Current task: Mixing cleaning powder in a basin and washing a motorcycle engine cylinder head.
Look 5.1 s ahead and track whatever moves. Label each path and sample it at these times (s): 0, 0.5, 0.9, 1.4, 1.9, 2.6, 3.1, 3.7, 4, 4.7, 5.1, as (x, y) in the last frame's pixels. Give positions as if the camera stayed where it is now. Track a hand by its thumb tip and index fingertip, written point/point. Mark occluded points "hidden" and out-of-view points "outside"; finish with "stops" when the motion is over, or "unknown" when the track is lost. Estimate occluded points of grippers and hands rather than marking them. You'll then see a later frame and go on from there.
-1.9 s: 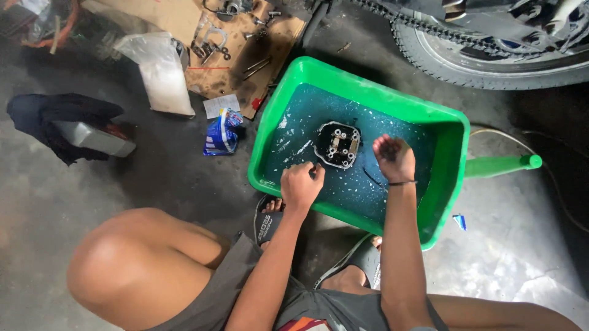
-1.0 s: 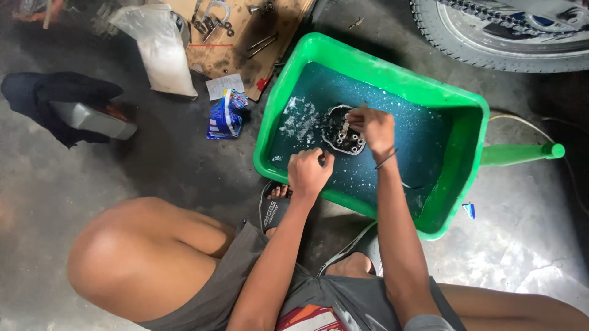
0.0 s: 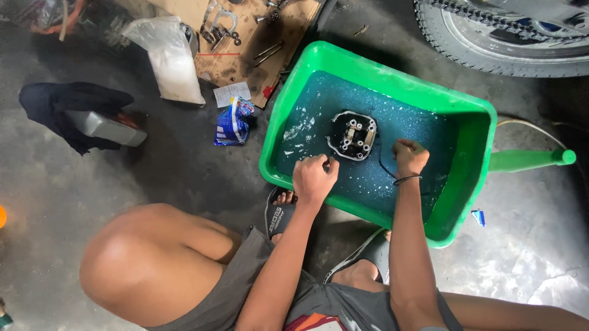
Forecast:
right hand: (395, 148)/(398, 142) (402, 148)/(401, 140) (403, 139)/(402, 144) (397, 118)/(384, 118) (363, 116)/(352, 120) (419, 135)/(405, 139) (408, 144)/(400, 142) (382, 101)/(390, 120) (381, 95)/(391, 114) (417, 136)/(408, 145) (416, 145)/(406, 148)

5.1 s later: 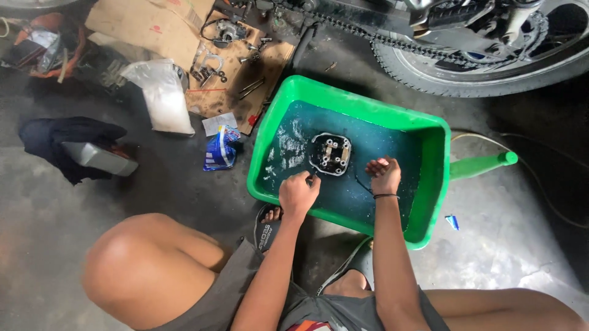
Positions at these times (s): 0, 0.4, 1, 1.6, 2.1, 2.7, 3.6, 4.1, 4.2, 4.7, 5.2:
right hand: (389, 158)/(380, 161) (386, 158)/(377, 161) (381, 140)/(382, 150) (331, 143)/(333, 144) (356, 143)/(357, 140) (389, 154)/(385, 157) (367, 141)/(363, 142) (324, 118)/(320, 125) (325, 117)/(324, 122) (387, 142)/(384, 147) (393, 161)/(386, 164)

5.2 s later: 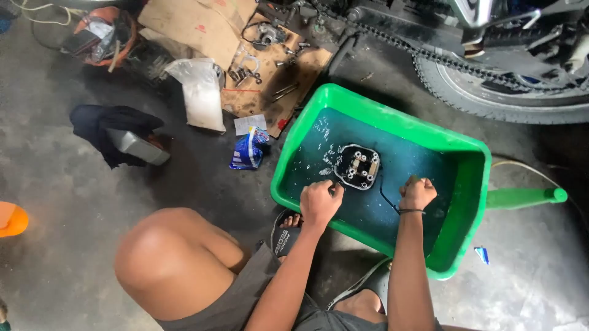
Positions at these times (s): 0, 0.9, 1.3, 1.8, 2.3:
small dark scrubbing tool: (332, 189) (315, 183) stops
left hand: (335, 188)/(332, 195) (319, 177)/(318, 187) stops
right hand: (423, 180)/(416, 183) (415, 179)/(405, 176) (411, 181)/(404, 177) (396, 154)/(392, 151) (360, 134)/(357, 137)

